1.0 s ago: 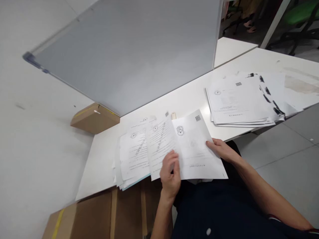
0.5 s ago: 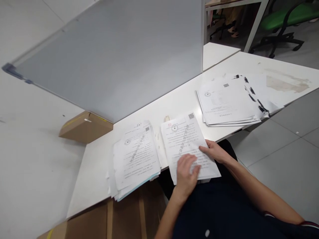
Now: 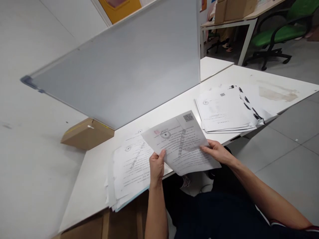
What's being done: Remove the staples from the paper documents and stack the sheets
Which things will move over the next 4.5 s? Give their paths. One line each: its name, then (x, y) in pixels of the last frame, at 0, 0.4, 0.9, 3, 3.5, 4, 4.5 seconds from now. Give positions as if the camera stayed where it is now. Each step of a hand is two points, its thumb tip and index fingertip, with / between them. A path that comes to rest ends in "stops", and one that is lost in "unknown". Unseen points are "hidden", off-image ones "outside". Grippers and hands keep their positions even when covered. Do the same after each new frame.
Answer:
watermarked text document with red stamp: (181, 144) (170, 133) (168, 131) (195, 151) (203, 162) (199, 159) (198, 157)
left hand: (163, 149)/(162, 143) (157, 145)/(154, 138) (154, 143)/(151, 136) (157, 148)/(160, 149) (177, 148)/(168, 142) (172, 146)/(165, 140) (173, 144)/(167, 135)
right hand: (200, 146)/(195, 143) (192, 136)/(186, 131) (191, 136)/(187, 137) unknown

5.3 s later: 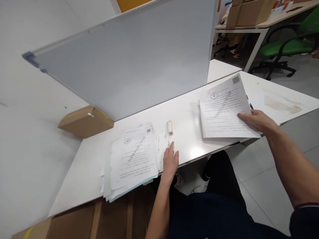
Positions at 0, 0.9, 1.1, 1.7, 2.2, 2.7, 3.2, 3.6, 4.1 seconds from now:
watermarked text sheet: (134, 155) (134, 155) (133, 157) (131, 158) (157, 162) (193, 140) (192, 144) (193, 145) (207, 133)
watermarked sheet with short text lines: hidden hidden hidden hidden (122, 166) (122, 166) (130, 157) (156, 143) (191, 147)
left hand: (177, 152)/(173, 142) (155, 170)/(151, 164) (151, 171)/(154, 172) (148, 169)/(145, 177) (183, 180)/(182, 184) (157, 174)/(153, 170) (152, 171)/(154, 170) (176, 167)/(178, 165) (216, 177)/(216, 175)
right hand: (238, 116)/(239, 118) (199, 147)/(198, 143) (197, 149)/(195, 145) (189, 153)/(188, 150) (173, 164)/(170, 166) (209, 147)/(208, 147) (208, 150)/(206, 149) (208, 150)/(204, 149) (212, 149)/(207, 154)

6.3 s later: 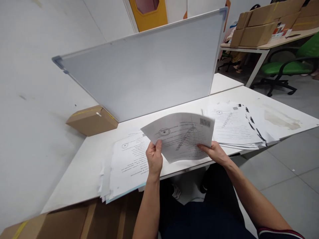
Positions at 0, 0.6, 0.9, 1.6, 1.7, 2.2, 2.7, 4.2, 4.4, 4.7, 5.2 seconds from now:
watermarked sheet with short text lines: (180, 136) (189, 153) (199, 172) (199, 166) (198, 165) (197, 164) (223, 127) (227, 125) stops
sheet with printed list and seal: (130, 163) (130, 163) (130, 163) (130, 163) (130, 163) (130, 163) (130, 163) (156, 161) (162, 162) (159, 173) (181, 144)
left hand: (160, 141)/(160, 136) (166, 146)/(165, 142) (172, 151)/(165, 143) (171, 145)/(169, 137) (171, 145)/(169, 137) (170, 144)/(171, 137) (172, 158)/(170, 148) (172, 182)/(175, 175) (181, 184)/(182, 178) (183, 186)/(185, 184) (190, 187)/(196, 179)
right hand: (198, 146)/(195, 146) (206, 158)/(203, 160) (208, 171)/(203, 171) (208, 167)/(203, 168) (208, 167)/(203, 167) (207, 165)/(203, 165) (235, 136)/(235, 135) (172, 163)/(171, 167) (174, 168)/(172, 167) (173, 170)/(172, 173) (193, 154)/(190, 152)

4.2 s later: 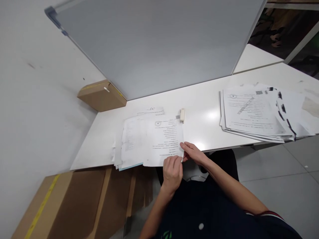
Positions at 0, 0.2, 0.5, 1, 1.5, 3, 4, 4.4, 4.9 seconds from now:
sheet with printed list and seal: (163, 141) (169, 142) (166, 152) (191, 128) (202, 136) hidden hidden hidden hidden
white sheet with faint table: (133, 141) (133, 141) (133, 141) (133, 141) (133, 141) (211, 139) (198, 119) (191, 117) (197, 136)
left hand: (179, 162)/(182, 157) (187, 165)/(189, 160) (189, 167)/(191, 166) (197, 169)/(204, 163) (165, 155)/(161, 151) (187, 140)/(179, 131) (171, 124)/(172, 118) (167, 125)/(166, 121) (179, 141)/(178, 138)
right hand: (180, 145)/(178, 149) (182, 150)/(180, 149) (180, 152)/(179, 154) (205, 139)/(201, 137) (216, 142)/(213, 142) (223, 152)/(219, 149) (214, 128)/(209, 124) (218, 126)/(213, 126) (233, 127)/(226, 132)

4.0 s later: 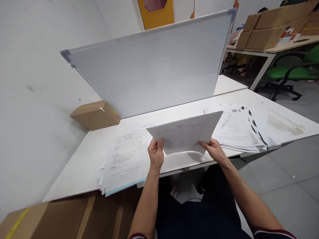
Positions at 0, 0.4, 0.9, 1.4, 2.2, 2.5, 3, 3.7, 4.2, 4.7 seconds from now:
white sheet with faint table: (184, 134) (179, 133) (185, 149) (191, 146) (194, 164) (195, 163) (202, 156) (230, 126) stops
left hand: (162, 140)/(163, 134) (159, 141)/(158, 138) (171, 157)/(170, 153) (160, 144)/(159, 142) (170, 144)/(168, 136) (169, 143)/(172, 135) (169, 145)/(169, 136) (159, 167)/(158, 160) (147, 169)/(140, 162) (144, 168)/(142, 159)
right hand: (200, 142)/(197, 139) (203, 140)/(199, 140) (214, 140)/(210, 145) (218, 147)/(217, 150) (206, 169)/(202, 170) (206, 168)/(202, 168) (217, 163)/(215, 160) (243, 126)/(246, 124) (188, 158)/(185, 154) (187, 161)/(184, 158)

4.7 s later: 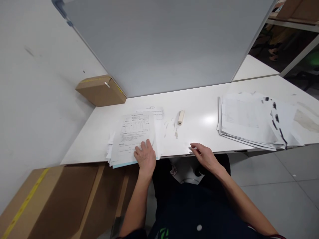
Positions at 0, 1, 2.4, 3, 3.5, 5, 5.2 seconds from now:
grayish printed form: (135, 136) (190, 155) (202, 147) (208, 139) (259, 118) (258, 125) (258, 125)
printed form with blue edge: hidden (135, 138) (135, 138) (135, 138) (135, 138) (165, 153) (172, 156)
left hand: (148, 150)/(147, 140) (191, 183)/(193, 164) (177, 129)/(180, 119) (176, 128)/(176, 119) (178, 139)/(179, 130) (182, 175)/(187, 173) (178, 166)/(178, 160)
right hand: (193, 149)/(189, 145) (199, 143)/(197, 145) (211, 139)/(209, 139) (222, 136)/(219, 134) (283, 104)/(288, 104) (181, 143)/(178, 146) (185, 147)/(182, 146)

